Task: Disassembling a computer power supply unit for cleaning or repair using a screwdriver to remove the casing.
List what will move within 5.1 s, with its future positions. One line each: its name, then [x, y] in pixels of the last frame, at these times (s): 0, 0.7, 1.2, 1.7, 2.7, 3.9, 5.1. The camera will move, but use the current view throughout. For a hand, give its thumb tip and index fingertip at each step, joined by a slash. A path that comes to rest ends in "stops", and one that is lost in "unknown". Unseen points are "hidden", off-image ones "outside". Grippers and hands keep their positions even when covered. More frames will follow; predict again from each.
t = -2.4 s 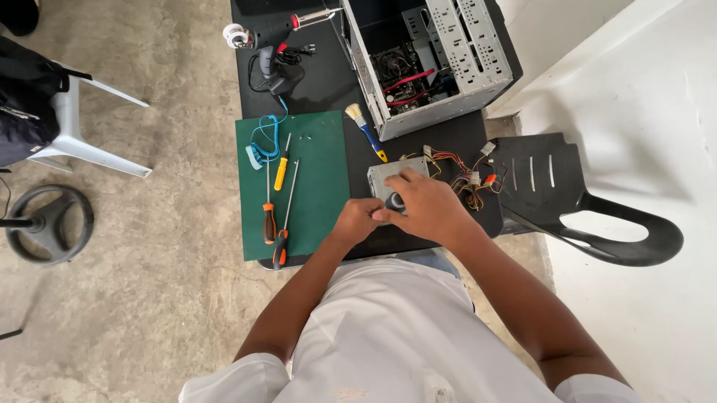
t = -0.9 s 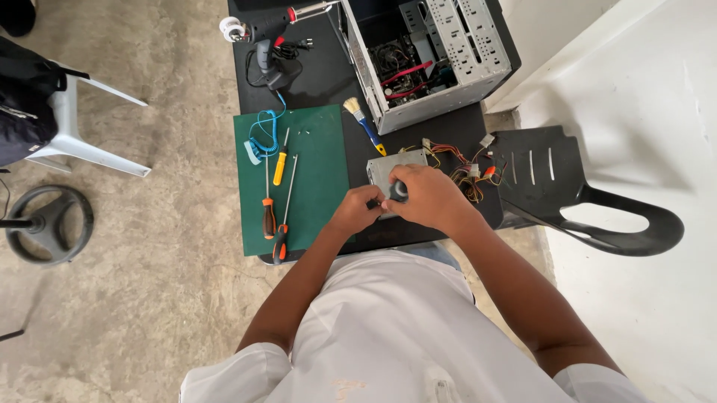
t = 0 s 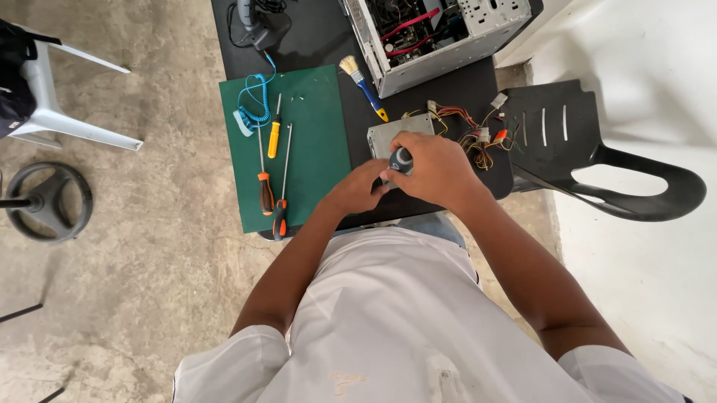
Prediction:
gray metal power supply unit: [399, 146] [397, 146] [402, 147] [402, 145] [425, 143] stops
blue and gray screwdriver: [398, 163] [400, 161] [400, 163] [403, 159] [502, 140] [477, 150] [479, 146]
left hand: [389, 186]/[396, 167] [391, 179]/[395, 169] [403, 187]/[384, 176] [419, 185]/[392, 173] [451, 162]/[455, 160] [449, 166]/[450, 163] [453, 163]/[460, 157]
right hand: [385, 174]/[395, 153] [384, 171]/[395, 155] [389, 174]/[393, 152] [389, 169]/[395, 154] [489, 134]/[498, 124] [469, 153]/[477, 138] [464, 152]/[472, 137]

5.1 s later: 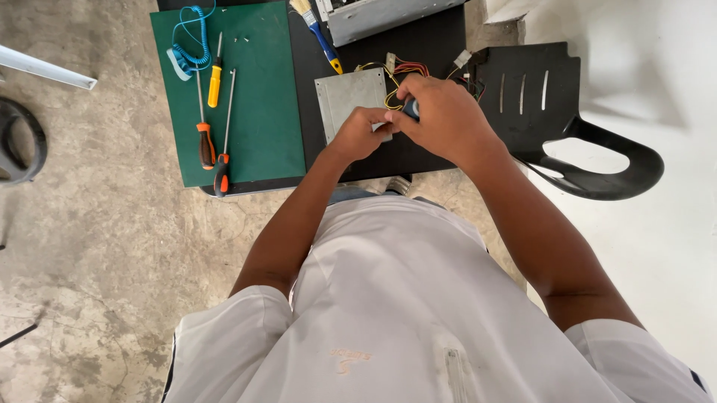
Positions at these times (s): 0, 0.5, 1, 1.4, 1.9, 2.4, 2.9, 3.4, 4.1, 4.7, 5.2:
blue and gray screwdriver: [408, 110] [413, 109] [413, 106] [414, 107] [405, 117] [397, 146] [413, 97] [456, 103] [450, 120] [426, 132] [428, 123]
left hand: [396, 127]/[403, 121] [402, 128]/[409, 130] [397, 127]/[403, 126] [410, 130]/[402, 121] [404, 131]/[407, 129] [404, 135]/[409, 133] [417, 116]/[411, 125] [392, 132]/[384, 136] [384, 127]/[386, 138] [391, 138]/[387, 133] [390, 133]/[386, 129]
right hand: [390, 116]/[401, 99] [397, 111]/[411, 104] [398, 111]/[408, 94] [398, 111]/[411, 94] [446, 132]/[387, 113] [443, 117]/[401, 66] [416, 113]/[414, 78] [457, 109]/[473, 89] [452, 126]/[464, 107] [427, 140]/[437, 119] [429, 132]/[441, 107]

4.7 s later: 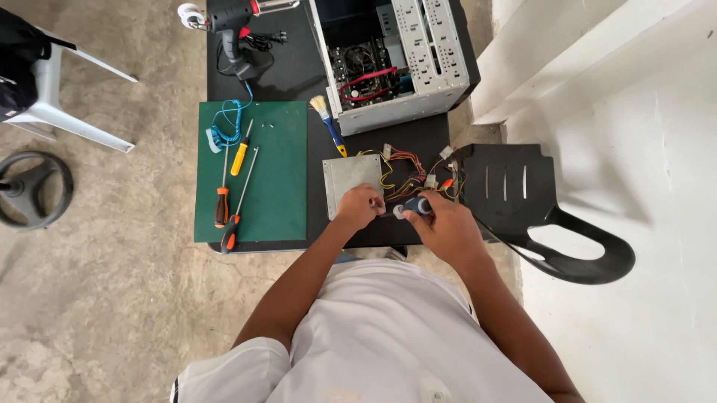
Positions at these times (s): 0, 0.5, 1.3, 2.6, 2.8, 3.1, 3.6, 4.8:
blue and gray screwdriver: [410, 207] [411, 200] [404, 196] [392, 194] [398, 189] [389, 199] [389, 194] [389, 187]
right hand: [410, 213]/[420, 197] [412, 206]/[422, 188] [399, 201]/[411, 183] [383, 202]/[405, 189] [388, 193]/[413, 185] [384, 209]/[403, 196] [385, 203]/[403, 185] [384, 195]/[404, 184]

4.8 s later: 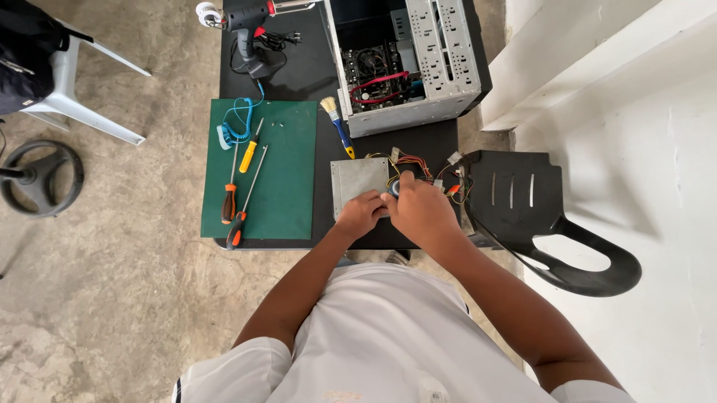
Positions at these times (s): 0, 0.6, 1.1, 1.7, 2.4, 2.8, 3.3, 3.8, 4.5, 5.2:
blue and gray screwdriver: [394, 189] [397, 181] [407, 180] [406, 184] [403, 186] [394, 199] [398, 196] [403, 194] stops
left hand: [388, 209]/[381, 209] [389, 211]/[384, 208] [386, 208]/[387, 209] [385, 208]/[387, 208] [385, 209]/[387, 207] [387, 212]/[391, 206] [393, 212]/[397, 210] [405, 213]/[390, 204] [395, 206]/[397, 203] [399, 208]/[397, 203]
right hand: [389, 197]/[409, 187] [389, 186]/[411, 185] [405, 178]/[426, 178] [402, 184]/[422, 179] [399, 185]/[420, 178] [399, 207]/[407, 191] [410, 216]/[397, 216] [394, 197]/[404, 184] [389, 199]/[404, 178] [383, 207]/[411, 164]

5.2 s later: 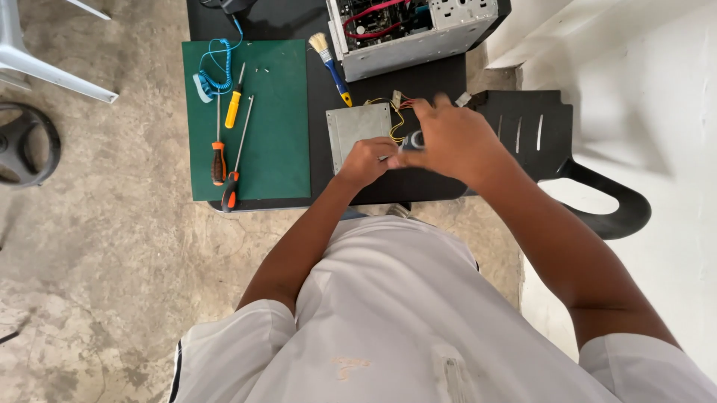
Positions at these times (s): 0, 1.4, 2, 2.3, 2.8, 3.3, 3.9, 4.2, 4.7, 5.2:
blue and gray screwdriver: [410, 142] [406, 152] [421, 137] [415, 151] [408, 151] [409, 132] [408, 153] [407, 153] [474, 118] [467, 153]
left hand: [403, 159]/[400, 154] [403, 161]/[393, 158] [401, 160]/[405, 155] [406, 162]/[406, 154] [411, 163]/[411, 160] [413, 160]/[415, 156] [409, 164]/[407, 161] [399, 162]/[395, 169] [372, 181]/[381, 106] [371, 179]/[373, 109]
right hand: [389, 160]/[417, 108] [408, 180]/[384, 148] [401, 150]/[405, 92] [437, 163]/[400, 146] [435, 168]/[397, 155] [441, 163]/[402, 162] [417, 169]/[392, 136] [392, 161]/[415, 122] [511, 116]/[510, 102] [504, 166]/[508, 154]

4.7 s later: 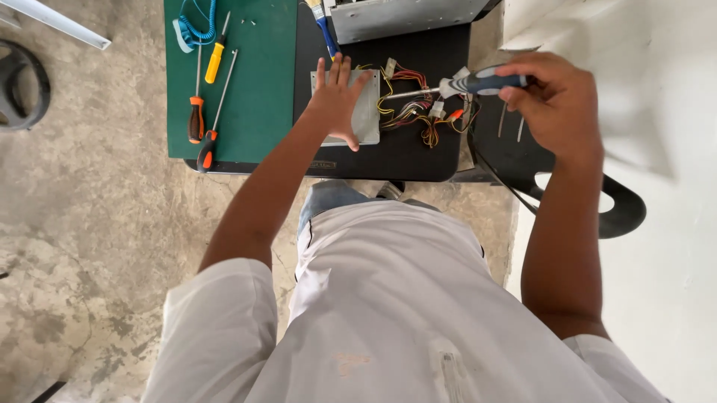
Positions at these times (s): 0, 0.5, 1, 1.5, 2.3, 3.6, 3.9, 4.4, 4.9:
gray metal power supply unit: [346, 109] [342, 109] [332, 102] [332, 102] [328, 113] [323, 113] [328, 115] [325, 120] [332, 122]
blue and gray screwdriver: [457, 86] [456, 130] [430, 178] [395, 133] [353, 96] [353, 96] [353, 96] [350, 106] [370, 119]
left hand: [355, 152]/[371, 71] [354, 151]/[362, 74] [341, 145]/[284, 80] [325, 144]/[345, 64] [309, 79]/[313, 99] [284, 91]/[291, 90] [293, 94]/[297, 90] [299, 104]/[295, 93] [355, 115]/[352, 88]
right hand: [501, 89]/[501, 72] [494, 149]/[501, 136] [442, 212]/[455, 211] [394, 154]/[411, 150] [352, 108]/[368, 99] [337, 128]/[361, 113] [344, 125]/[369, 116] [369, 136]/[372, 127] [385, 148]/[386, 153]

